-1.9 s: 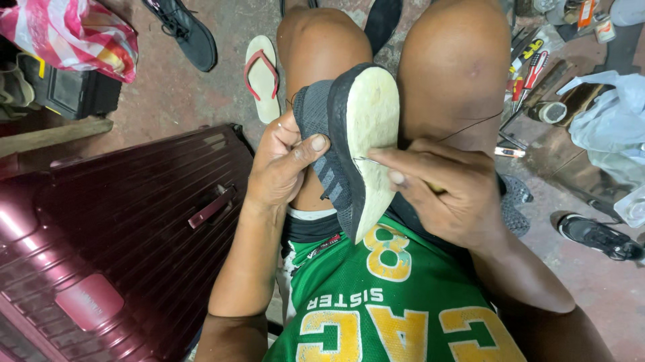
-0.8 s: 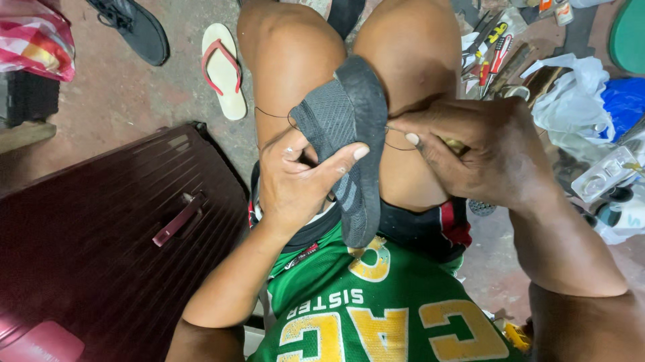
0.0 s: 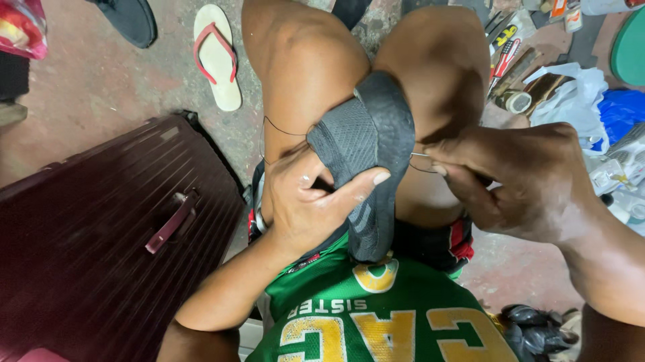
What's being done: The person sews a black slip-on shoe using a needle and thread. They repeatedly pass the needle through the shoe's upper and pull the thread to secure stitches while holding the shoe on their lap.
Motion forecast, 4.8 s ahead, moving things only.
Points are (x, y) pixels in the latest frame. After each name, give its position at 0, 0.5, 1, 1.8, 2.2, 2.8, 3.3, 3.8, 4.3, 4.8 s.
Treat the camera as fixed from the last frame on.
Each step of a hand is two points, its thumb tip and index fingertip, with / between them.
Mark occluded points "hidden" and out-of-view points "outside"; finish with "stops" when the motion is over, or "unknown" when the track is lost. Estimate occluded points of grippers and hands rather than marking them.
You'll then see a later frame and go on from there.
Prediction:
dark grey knit shoe with cream sole: (371, 161) (366, 151) (358, 168) (373, 168) (374, 170) (370, 180) (369, 176) (370, 174) (371, 162) (378, 170)
brass-handled stitching needle (awl): (443, 161) (426, 156) (437, 165) (464, 161) (469, 163) (466, 174) (462, 177) (462, 159) (461, 142) (507, 151)
black sewing thread: (282, 131) (267, 126) (289, 151) (324, 188) (318, 200) (419, 179) (418, 177) (422, 170) (427, 163) (448, 150)
left hand: (386, 181)/(383, 139) (372, 167)/(352, 147) (345, 189)/(327, 152) (321, 188)/(305, 169) (290, 159)/(306, 166) (339, 165)/(357, 159) (344, 168)/(349, 185) (334, 170)/(337, 183) (322, 167)/(334, 178) (335, 169)/(341, 152)
right hand: (447, 164)/(447, 155) (411, 156)/(429, 156) (405, 167)/(411, 159) (434, 158)/(437, 150) (436, 156)/(432, 149) (422, 173)/(425, 166) (422, 169)/(427, 158) (421, 170)/(433, 159) (419, 158)/(480, 143) (468, 146)/(523, 152)

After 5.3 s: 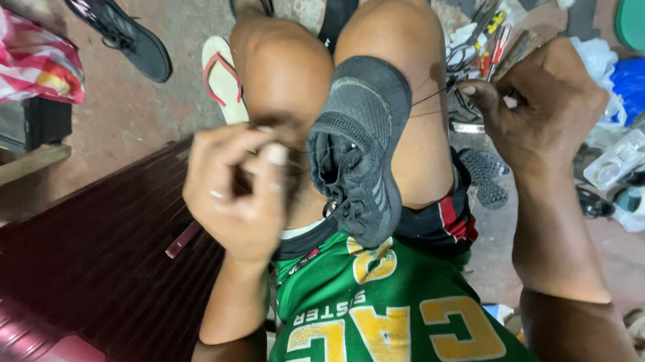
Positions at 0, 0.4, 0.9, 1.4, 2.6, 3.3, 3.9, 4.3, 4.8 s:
dark grey knit shoe with cream sole: (363, 149) (380, 146) (373, 138) (373, 138) (322, 135) (334, 157) (338, 151) stops
brass-handled stitching needle (awl): (504, 99) (517, 104) (508, 145) (443, 180) hidden (502, 139) (480, 132) (456, 131) (455, 151)
black sewing thread: (428, 104) (438, 104) (433, 119) (409, 142) (408, 156) (416, 118) (406, 114) (409, 118) (410, 130)
left hand: (281, 145)/(270, 136) (380, 167)/(357, 136) (412, 187)/(398, 167) (393, 150)/(390, 139) (409, 186)/(377, 89) (273, 154)/(255, 115) (288, 165)/(273, 171) (272, 151)/(266, 156) (183, 151)/(215, 176)
right hand: (471, 102)/(507, 97) (496, 101)/(535, 110) (469, 137)/(509, 138) (399, 186)/(428, 138) outside (508, 147)/(491, 93) (483, 126)/(485, 122) (447, 136)/(446, 123) (441, 150)/(440, 141)

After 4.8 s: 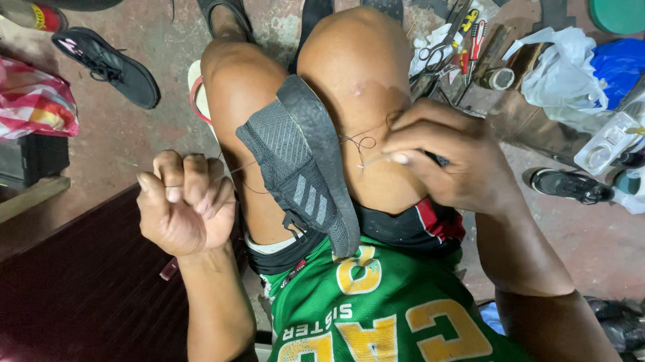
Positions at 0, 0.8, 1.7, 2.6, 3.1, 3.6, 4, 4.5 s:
dark grey knit shoe with cream sole: (304, 163) (301, 159) (307, 159) (301, 162) (302, 158) (301, 158) (294, 163) (295, 175)
brass-handled stitching needle (awl): (408, 155) (368, 137) (382, 140) (413, 124) (354, 95) (355, 120) (432, 126) (356, 212)
black sewing thread: (361, 139) (346, 128) (355, 128) (354, 128) (335, 115) (326, 95) (376, 127) (362, 127)
left hand: (141, 179)/(178, 200) (187, 170)/(163, 204) (268, 162)/(248, 178) (255, 167)/(239, 174) (256, 164)/(222, 184) (269, 172)/(253, 163) (264, 163)/(270, 141) (247, 185)/(260, 154)
right hand: (395, 155)/(392, 146) (314, 159)/(331, 101) (334, 181)/(357, 87) (430, 103)/(416, 120) (367, 73)/(369, 99) (367, 92)/(366, 108) (478, 74)/(425, 77) (325, 201)/(303, 189)

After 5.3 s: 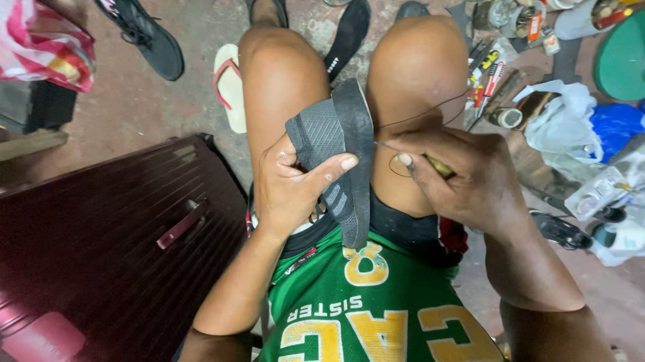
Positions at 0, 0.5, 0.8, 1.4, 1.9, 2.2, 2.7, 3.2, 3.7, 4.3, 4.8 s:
dark grey knit shoe with cream sole: (339, 156) (348, 133) (342, 134) (338, 126) (327, 123) (331, 137) (364, 150) (367, 153) (361, 154) (356, 150) (356, 146)
brass-handled stitching needle (awl): (431, 163) (422, 123) (423, 120) (393, 109) (381, 109) (411, 112) (445, 123) (447, 127) (447, 134) (435, 130) (434, 119)
black sewing thread: (428, 111) (392, 143) (386, 135) (380, 130) (339, 135) (316, 137) (280, 142) (304, 157) (411, 149) (401, 148) (397, 146)
left hand: (350, 163)/(342, 130) (361, 133)/(354, 118) (354, 136)/(344, 116) (349, 139)/(327, 96) (338, 133)/(319, 96) (312, 140)/(309, 115) (184, 130)/(163, 126) (250, 166)/(259, 177) (326, 146)/(338, 142) (324, 148)/(329, 161) (320, 149)/(331, 147)
right hand: (404, 156)/(394, 136) (404, 116)/(392, 106) (403, 119)/(390, 105) (390, 114)/(389, 101) (360, 109)/(374, 105) (386, 113)/(391, 110) (411, 121)/(424, 120) (418, 128)/(427, 125) (410, 137)/(414, 131) (397, 127)/(401, 121) (392, 124)/(405, 111)

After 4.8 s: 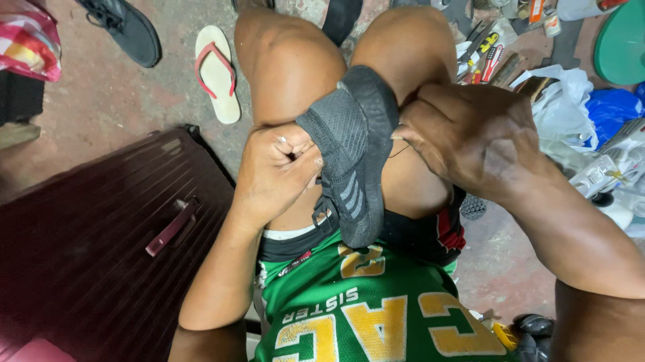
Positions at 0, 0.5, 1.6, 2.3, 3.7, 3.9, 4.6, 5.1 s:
dark grey knit shoe with cream sole: (355, 151) (358, 149) (339, 123) (305, 201) (333, 162) (338, 166) (339, 160) (359, 164)
brass-handled stitching needle (awl): (438, 123) (436, 110) hidden (402, 139) (436, 187) (428, 190) hidden hidden
black sewing thread: (398, 151) (408, 142) (280, 151) (361, 127) (414, 148) (453, 128) (416, 132) (412, 164)
left hand: (316, 154)/(328, 153) (326, 154)/(342, 145) (429, 181)/(436, 160) (293, 140)/(310, 107) (374, 206)/(381, 147) (399, 205)/(411, 146) (406, 206)/(397, 129) (422, 204)/(402, 108)
right hand: (396, 133)/(410, 119) (400, 127)/(455, 112) (461, 142)/(499, 148) (379, 133)/(380, 127) (422, 197)/(423, 196) (391, 193)/(398, 165) outside (437, 168)/(440, 140)

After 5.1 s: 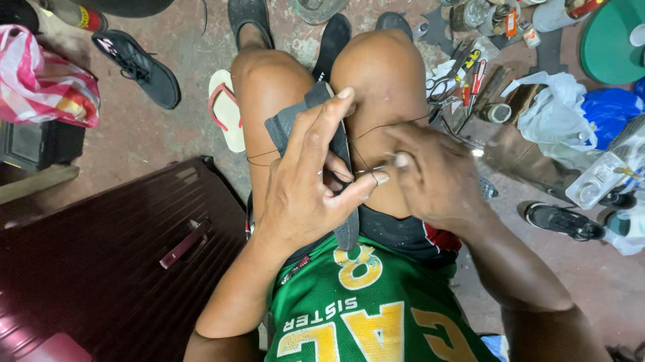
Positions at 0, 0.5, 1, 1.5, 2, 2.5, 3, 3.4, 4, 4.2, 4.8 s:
dark grey knit shoe with cream sole: (317, 149) (312, 160) (308, 151) (315, 157) (316, 152) (313, 153) (316, 140) (314, 139) (324, 148) (313, 154) (310, 168)
brass-handled stitching needle (awl): hidden (381, 148) (360, 127) (382, 139) (375, 124) (428, 110) (381, 84) (389, 68) (414, 124) (458, 131) (364, 186)
black sewing thread: (371, 151) (356, 128) (250, 155) (354, 130) (407, 101) (381, 141) (365, 142) (362, 133) (374, 160) (388, 132) (385, 78)
left hand: (381, 184)/(342, 96) (274, 165)/(273, 164) (156, 168)/(150, 199) (278, 154)/(260, 128) (276, 140)/(264, 166) (262, 144)/(274, 143) (291, 146)/(271, 155) (277, 141)/(256, 156) (321, 142)/(314, 129) (291, 156)/(297, 130) (277, 167)/(289, 135)
right hand: (400, 157)/(398, 132) (336, 174)/(354, 105) (318, 147)/(336, 92) (357, 175)/(389, 80) (337, 159)/(360, 111) (436, 96)/(427, 108) (393, 69)/(387, 90) (404, 49)/(399, 79) (428, 86)/(405, 99) (482, 85)/(448, 88) (340, 180)/(323, 165)

